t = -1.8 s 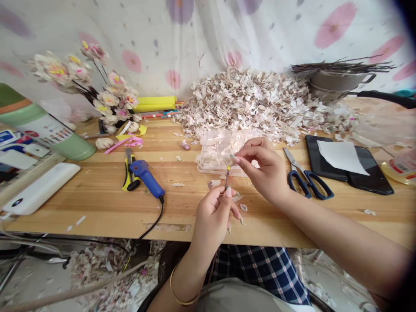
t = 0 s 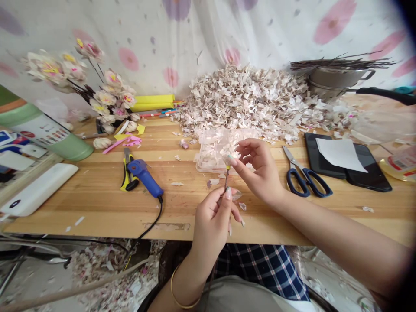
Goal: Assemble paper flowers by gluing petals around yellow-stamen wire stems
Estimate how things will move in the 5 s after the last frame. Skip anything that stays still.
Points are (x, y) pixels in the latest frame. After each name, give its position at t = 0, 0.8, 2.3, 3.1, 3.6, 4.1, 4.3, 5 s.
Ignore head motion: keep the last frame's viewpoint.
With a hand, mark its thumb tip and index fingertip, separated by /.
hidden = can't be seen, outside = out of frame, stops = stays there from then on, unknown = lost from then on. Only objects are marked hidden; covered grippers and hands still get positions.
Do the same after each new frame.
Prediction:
pale flower with yellow stamens on a brown wire stem: (229, 166) (231, 167) (228, 165) (223, 165) (224, 181) (231, 189) (230, 188) (223, 169)
left hand: (232, 188)/(237, 193) (233, 192)/(240, 194) (229, 194)/(235, 189) (225, 190)/(230, 187) (229, 207)/(234, 208) (232, 212)/(239, 216) (234, 211)/(240, 214) (225, 190)/(233, 197)
right hand: (230, 161)/(240, 147) (234, 162)/(241, 149) (245, 160)/(246, 151) (280, 114)/(277, 128) (264, 135)/(259, 154) (261, 184)/(250, 191) (257, 184)/(245, 190) (236, 174)/(221, 169)

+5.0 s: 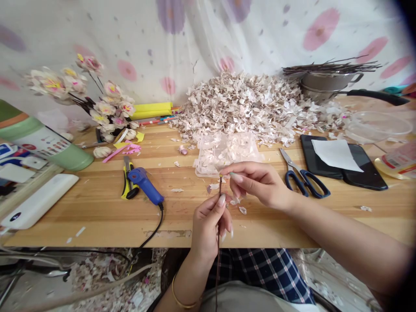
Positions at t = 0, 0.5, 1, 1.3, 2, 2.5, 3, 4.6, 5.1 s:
pale flower with yellow stamens on a brown wire stem: (221, 174) (224, 173) (222, 173) (222, 173) (224, 176) (226, 178) (226, 178) (269, 291) (257, 281)
right hand: (234, 179)/(219, 175) (243, 159)/(234, 154) (234, 168)/(229, 166) (237, 175)/(232, 173) (237, 170)/(229, 169) (236, 171)/(232, 164) (236, 174)/(240, 166) (275, 304)/(249, 291) (250, 292)/(237, 287)

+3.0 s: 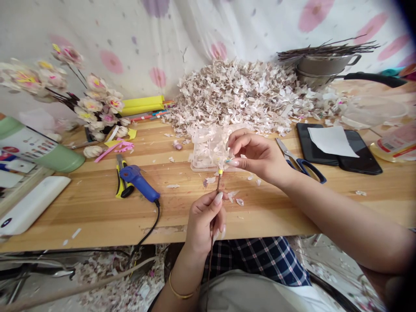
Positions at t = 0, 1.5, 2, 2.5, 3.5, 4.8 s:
pale flower with yellow stamens on a brown wire stem: (221, 171) (265, 282) (252, 273) (249, 263) (204, 185) outside
right hand: (230, 166)/(234, 158) (270, 296)/(245, 282) (245, 285)/(232, 280) (252, 261)/(229, 217) (251, 196)/(248, 197) unknown

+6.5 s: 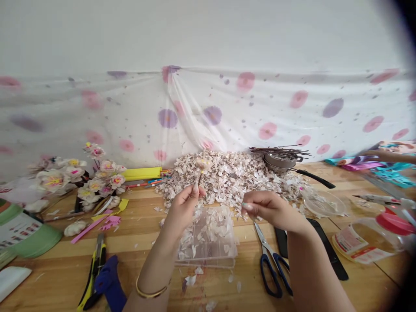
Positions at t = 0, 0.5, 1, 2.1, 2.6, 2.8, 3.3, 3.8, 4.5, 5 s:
pale flower with yellow stamens on a brown wire stem: (202, 168) (156, 163) (116, 165) (174, 215) (179, 187) (179, 185) (176, 220) (176, 223) hidden hidden
left hand: (201, 186)/(203, 196) (178, 178)/(180, 186) (149, 173)/(153, 189) (135, 206)/(136, 216) (196, 237)/(192, 258) (203, 304)/outside unknown
right hand: (243, 207)/(247, 220) (263, 194)/(262, 208) (228, 203)/(233, 215) (234, 232)/(244, 234) (235, 219)/(246, 226) (236, 220)/(247, 226) (237, 232)/(245, 235) (240, 229)/(242, 226) (245, 194)/(213, 206) (250, 198)/(215, 223)

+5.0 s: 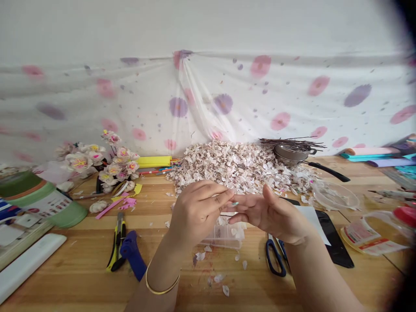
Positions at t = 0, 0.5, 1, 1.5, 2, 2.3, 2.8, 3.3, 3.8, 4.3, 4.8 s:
left hand: (223, 196)/(238, 195) (222, 193)/(231, 195) (217, 191)/(227, 195) (223, 189)/(226, 199) (217, 190)/(221, 200) (219, 191)/(220, 201) (219, 193)/(224, 201) (205, 185)/(207, 186) (206, 189)/(212, 185) (223, 196)/(224, 205) (196, 175)/(198, 185)
right hand: (263, 182)/(229, 203) (263, 185)/(220, 193) (261, 189)/(219, 197) (238, 238)/(225, 186) (224, 242)/(219, 188) (227, 240)/(224, 184) (219, 241)/(222, 184) (223, 251)/(218, 189) (223, 228)/(212, 195) (225, 236)/(209, 211) (229, 239)/(213, 206)

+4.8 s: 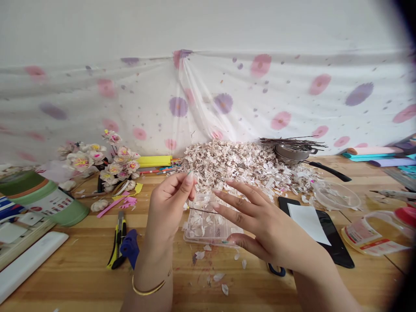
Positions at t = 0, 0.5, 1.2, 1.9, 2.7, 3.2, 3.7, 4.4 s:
left hand: (194, 175)/(197, 184) (158, 164)/(160, 169) (222, 191)/(222, 190) (232, 198)/(243, 193) (232, 192)/(239, 170) (223, 191)/(247, 184) (241, 178)/(253, 163) (228, 200)/(238, 194)
right hand: (228, 238)/(212, 205) (277, 248)/(240, 191) (293, 168)/(247, 151) (235, 192)/(226, 187) (230, 210)/(222, 176) (207, 261)/(192, 207) (209, 236)/(195, 195) (235, 215)/(229, 229)

